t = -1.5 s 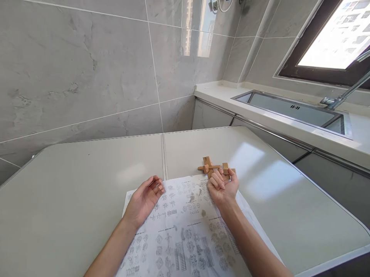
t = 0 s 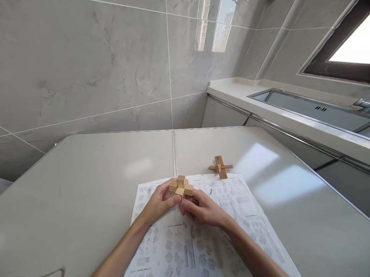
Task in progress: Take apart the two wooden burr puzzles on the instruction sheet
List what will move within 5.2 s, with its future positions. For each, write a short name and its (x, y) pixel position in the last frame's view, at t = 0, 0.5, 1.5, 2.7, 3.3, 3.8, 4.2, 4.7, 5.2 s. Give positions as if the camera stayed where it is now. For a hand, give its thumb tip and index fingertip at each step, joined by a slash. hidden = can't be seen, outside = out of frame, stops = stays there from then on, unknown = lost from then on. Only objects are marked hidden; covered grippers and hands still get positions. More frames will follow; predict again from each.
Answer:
light wooden burr puzzle: (181, 188) (180, 187) (181, 181) (180, 182) (172, 179) (166, 175) (175, 182) (171, 185) (166, 177)
light notched wooden piece: hidden hidden hidden hidden (186, 183) (177, 191) (179, 193) (182, 195) (182, 195)
left hand: (181, 197)/(187, 187) (179, 197)/(187, 188) (182, 189)/(181, 169) (186, 194)/(179, 171) (174, 181)/(173, 167) (164, 174)/(169, 168) (178, 186)/(180, 175) (178, 193)/(177, 168) (172, 180)/(161, 168)
right hand: (179, 202)/(185, 213) (180, 198)/(184, 208) (183, 188)/(184, 196) (180, 194)/(182, 191) (184, 185)/(185, 186) (184, 193)/(182, 191) (182, 193)/(180, 190) (180, 197)/(179, 199) (188, 185)/(189, 186)

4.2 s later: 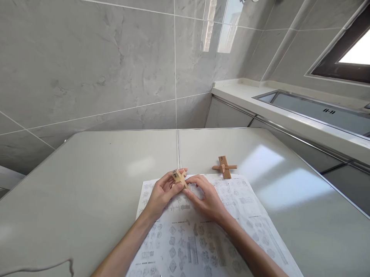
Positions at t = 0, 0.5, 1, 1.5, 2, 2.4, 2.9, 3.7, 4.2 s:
light wooden burr puzzle: (180, 178) (176, 181) (171, 174) (170, 198) (171, 200) (164, 195) (144, 190) (139, 196) (139, 196)
dark wooden burr puzzle: (224, 167) (224, 167) (224, 167) (224, 167) (224, 167) (224, 167) (224, 167) (223, 164) (217, 164)
light notched wooden piece: (183, 189) (187, 191) (187, 191) (187, 191) (182, 200) (173, 193) (150, 188) (144, 191) (144, 191)
light notched wooden piece: hidden (184, 182) (186, 176) (186, 182) (180, 191) (170, 186) (151, 182) (149, 187) (149, 187)
left hand: (182, 182)/(184, 172) (183, 189)/(181, 165) (177, 177)/(166, 165) (178, 206)/(163, 188) (182, 206)/(173, 182) (176, 197)/(168, 179) (159, 189)/(147, 173) (196, 181)/(196, 180) (193, 179)/(193, 182)
right hand: (186, 190)/(183, 186) (183, 193)/(183, 195) (192, 182)/(193, 184) (193, 188)/(193, 189) (188, 200)/(188, 199) (189, 193)/(185, 195) (190, 190)/(186, 195) (220, 163)/(215, 166) (213, 167)/(217, 176)

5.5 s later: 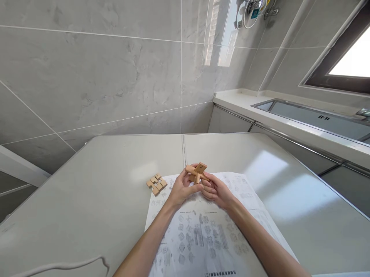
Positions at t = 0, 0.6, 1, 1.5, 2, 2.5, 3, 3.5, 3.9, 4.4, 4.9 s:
dark wooden burr puzzle: (197, 172) (194, 171) (186, 169) (184, 168) (192, 171) (198, 176) (199, 174) (198, 171) (198, 171) (196, 173) (200, 175)
dark notched wooden slat: hidden (207, 163) (197, 175) (192, 181) (193, 188) stops
left hand: (204, 186)/(199, 166) (193, 171)/(197, 167) (179, 165)/(192, 168) (177, 165)/(187, 167) (199, 176)/(191, 165) (209, 186)/(196, 169) (212, 189)/(200, 171) (196, 174)/(203, 176) (196, 174)/(202, 183) (194, 170)/(201, 170) (199, 175)/(200, 173)
right hand: (204, 172)/(211, 186) (212, 167)/(214, 176) (202, 175)/(202, 184) (199, 187)/(201, 202) (199, 180)/(200, 170) (198, 182)/(198, 175) (199, 178)/(200, 172) (199, 179)/(196, 178) (199, 180)/(199, 175) (201, 175)/(196, 171) (205, 171)/(196, 173)

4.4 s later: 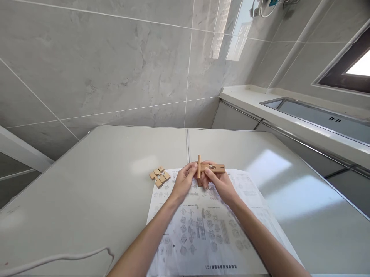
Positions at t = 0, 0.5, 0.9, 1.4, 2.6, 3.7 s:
dark wooden burr puzzle: (199, 167) (204, 169) (202, 170) (198, 171) (192, 172) (197, 182)
dark slotted wooden slat: (213, 168) (214, 167) (214, 167) (218, 168) (206, 171) (205, 174)
left hand: (198, 164)/(205, 164) (203, 169)/(204, 167) (202, 168)/(204, 166) (199, 166)/(197, 165) (193, 173)/(192, 166) (207, 182)/(205, 172)
right hand: (206, 169)/(201, 164) (209, 165)/(200, 167) (208, 165)/(203, 171) (218, 159)/(213, 168) (207, 170)/(206, 170) (208, 170)/(206, 172)

